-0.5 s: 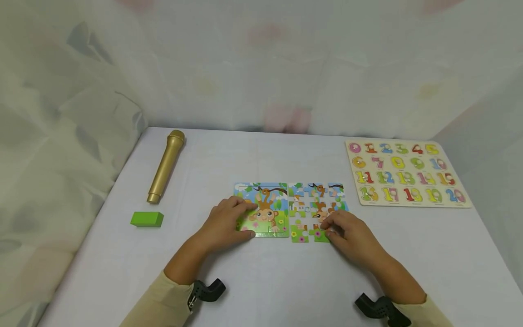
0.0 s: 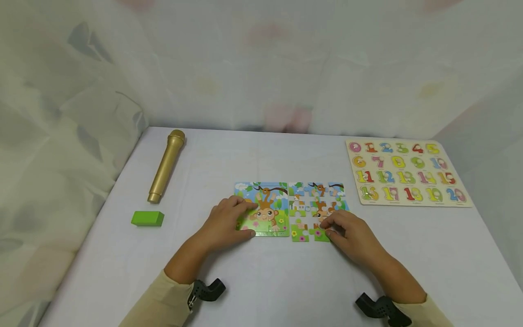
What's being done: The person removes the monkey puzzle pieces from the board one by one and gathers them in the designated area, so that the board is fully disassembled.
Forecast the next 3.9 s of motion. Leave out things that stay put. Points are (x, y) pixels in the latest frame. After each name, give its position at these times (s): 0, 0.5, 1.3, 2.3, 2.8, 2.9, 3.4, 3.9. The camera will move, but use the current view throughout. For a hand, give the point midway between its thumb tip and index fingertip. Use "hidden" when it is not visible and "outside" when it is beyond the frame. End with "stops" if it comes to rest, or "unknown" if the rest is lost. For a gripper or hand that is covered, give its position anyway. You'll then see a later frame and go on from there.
green and brown corner jigsaw piece: (279, 223) (279, 223) (279, 223) (280, 221) (280, 221) (279, 221) (281, 222) (293, 224)
left hand: (250, 221) (249, 221) (265, 221) stops
right hand: (321, 232) (318, 226) (281, 218) (275, 220) (275, 219) (274, 218) (277, 217) (290, 217)

